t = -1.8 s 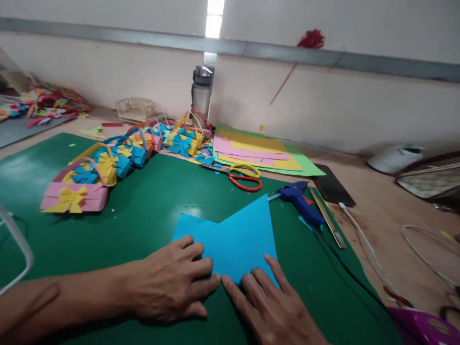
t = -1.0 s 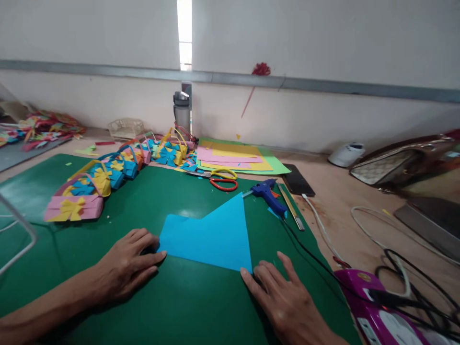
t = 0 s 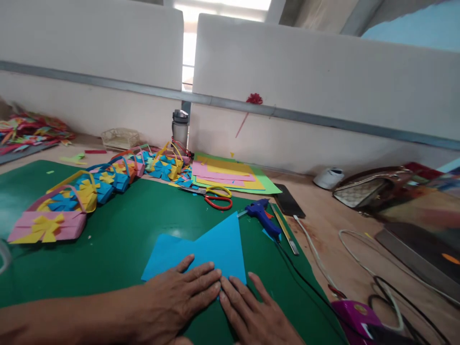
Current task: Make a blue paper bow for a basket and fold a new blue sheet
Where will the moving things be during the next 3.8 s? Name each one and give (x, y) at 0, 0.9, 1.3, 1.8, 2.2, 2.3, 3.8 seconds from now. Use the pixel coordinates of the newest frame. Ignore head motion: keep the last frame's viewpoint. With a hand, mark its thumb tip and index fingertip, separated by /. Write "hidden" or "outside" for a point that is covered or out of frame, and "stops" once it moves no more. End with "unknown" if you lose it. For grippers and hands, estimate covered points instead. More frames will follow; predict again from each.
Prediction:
large blue paper sheet: (208, 254) (199, 259) stops
utility knife: (285, 228) (285, 231) (297, 230) (266, 200) (236, 259) (235, 260) (238, 269)
red and yellow scissors: (213, 196) (213, 196) (213, 196) (213, 196) (213, 196) (213, 196) (223, 199)
left hand: outside/(227, 288) (197, 339)/(212, 295) (198, 308)/(195, 309) (166, 287)/(170, 295) (187, 306)/(194, 278) (191, 323)/(207, 279) (224, 202)/(225, 195)
right hand: (221, 341)/(218, 296) (281, 232)/(281, 229) (278, 225)/(280, 218) (275, 223)/(264, 197) (246, 276)/(233, 262) (245, 276)/(234, 261) (254, 283)/(244, 254)

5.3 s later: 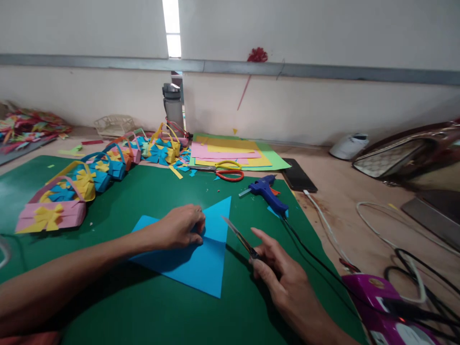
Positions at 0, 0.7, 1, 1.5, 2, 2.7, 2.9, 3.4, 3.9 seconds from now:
large blue paper sheet: (198, 256) (181, 246) (181, 238) (187, 231) (189, 227) (185, 232) stops
utility knife: (244, 242) (234, 232) (227, 243) (227, 258) (227, 254) (226, 256) (226, 256) (227, 258) (223, 261)
left hand: (198, 239)/(198, 234) (187, 221)/(186, 226) (188, 218)/(187, 222) (188, 216)/(192, 218) (188, 216)/(197, 219) (191, 219)/(199, 223) stops
right hand: (256, 254)/(246, 229) (249, 242)/(238, 237) (247, 252)/(229, 245) (257, 265)/(231, 255) (254, 259)/(230, 251) (254, 259)/(231, 253) (256, 261)/(231, 253) (258, 265)/(231, 258) (248, 266)/(225, 260)

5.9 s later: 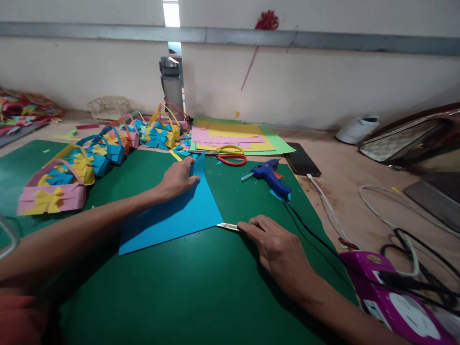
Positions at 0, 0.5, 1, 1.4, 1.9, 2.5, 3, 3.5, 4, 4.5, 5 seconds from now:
large blue paper sheet: (181, 213) (188, 214) (189, 216) (188, 216) (188, 215) (187, 214) (191, 214) (191, 211) (192, 212) (190, 212) (189, 198)
utility knife: (233, 227) (229, 223) (223, 223) (220, 225) (209, 225) (194, 229) (178, 234) (156, 237) (142, 240) (122, 254) (188, 215)
left hand: (197, 176)/(197, 165) (186, 209)/(199, 210) (187, 209)/(198, 212) (187, 209)/(198, 213) (187, 207)/(198, 212) (188, 207)/(198, 212) (189, 207)/(199, 210) (187, 206)/(199, 209) (187, 207)/(199, 210) (188, 206)/(198, 210) (192, 222)/(203, 217)
right hand: (255, 232)/(236, 227) (253, 228)/(234, 224) (252, 228)/(231, 225) (249, 230)/(227, 226) (245, 234)/(219, 231) (230, 236)/(206, 234) (212, 235)/(192, 236) (192, 239)/(174, 241) (175, 244)/(159, 245) (159, 258)/(146, 259) (222, 222)/(205, 215)

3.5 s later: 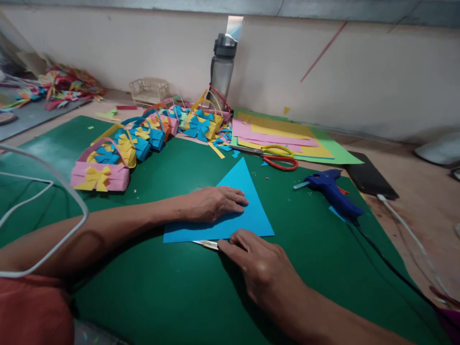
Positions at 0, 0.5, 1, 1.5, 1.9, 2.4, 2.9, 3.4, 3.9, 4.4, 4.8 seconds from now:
large blue paper sheet: (237, 218) (237, 218) (235, 219) (238, 203) (245, 213) (253, 225) (248, 226) (241, 224) (242, 224) (253, 218) (266, 227)
utility knife: (213, 246) (199, 245) (179, 257) (257, 229) (259, 166) (249, 148) (251, 153) stops
blue paper strip: hidden hidden hidden hidden hidden hidden hidden (211, 217) (190, 160) (176, 173) (176, 173)
left hand: (234, 211)/(246, 217) (232, 212)/(245, 218) (233, 211)/(244, 218) (241, 232)/(252, 228) (239, 234)/(245, 205) (243, 244)/(249, 213) (246, 235)/(244, 201) (218, 183)/(225, 177) (181, 156)/(181, 150) (238, 237)/(232, 221) (245, 250)/(252, 240)
right hand: (242, 252)/(219, 249) (221, 253)/(201, 249) (204, 265)/(190, 262) (293, 246)/(269, 231) (264, 166)/(266, 160) (249, 154)/(250, 147) (260, 227)/(255, 204) (262, 199)/(263, 194) (288, 221)/(286, 218) (283, 261)/(279, 264) (290, 286)/(277, 259)

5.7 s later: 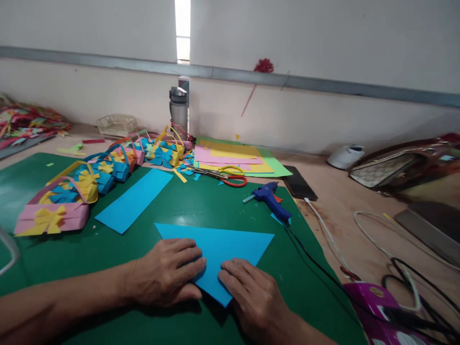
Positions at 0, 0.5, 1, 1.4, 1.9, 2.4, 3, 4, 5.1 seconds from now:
large blue paper sheet: (218, 251) (214, 246) (212, 248) (212, 249) (212, 249) (213, 250) (214, 252) (212, 259) (213, 258)
left hand: (201, 292)/(206, 266) (192, 246)/(198, 248) (193, 265)/(196, 270) (191, 263)/(194, 271) (191, 264)/(195, 270) (197, 274)/(200, 277) (198, 277)/(200, 280) (198, 301)/(198, 293) (197, 294)/(194, 296)
right hand: (235, 283)/(217, 278) (232, 262)/(225, 265) (225, 273)/(221, 272) (229, 269)/(225, 273) (227, 273)/(224, 275) (225, 277)/(223, 279) (230, 286)/(226, 300) (219, 308)/(219, 307) (220, 322)/(215, 316)

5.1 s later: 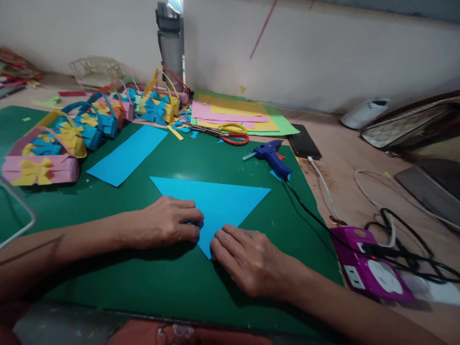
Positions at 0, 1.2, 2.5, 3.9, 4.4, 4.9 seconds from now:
large blue paper sheet: (212, 206) (214, 225) (212, 221) (218, 224) (219, 225) (219, 220)
left hand: (197, 233)/(194, 236) (186, 189)/(183, 199) (203, 226)/(217, 208) (201, 229)/(216, 212) (202, 229)/(215, 212) (199, 232)/(213, 212)
right hand: (218, 253)/(213, 250) (245, 226)/(240, 219) (222, 203)/(229, 182) (254, 280)/(238, 259) (261, 280)/(243, 253) (291, 293)/(254, 259)

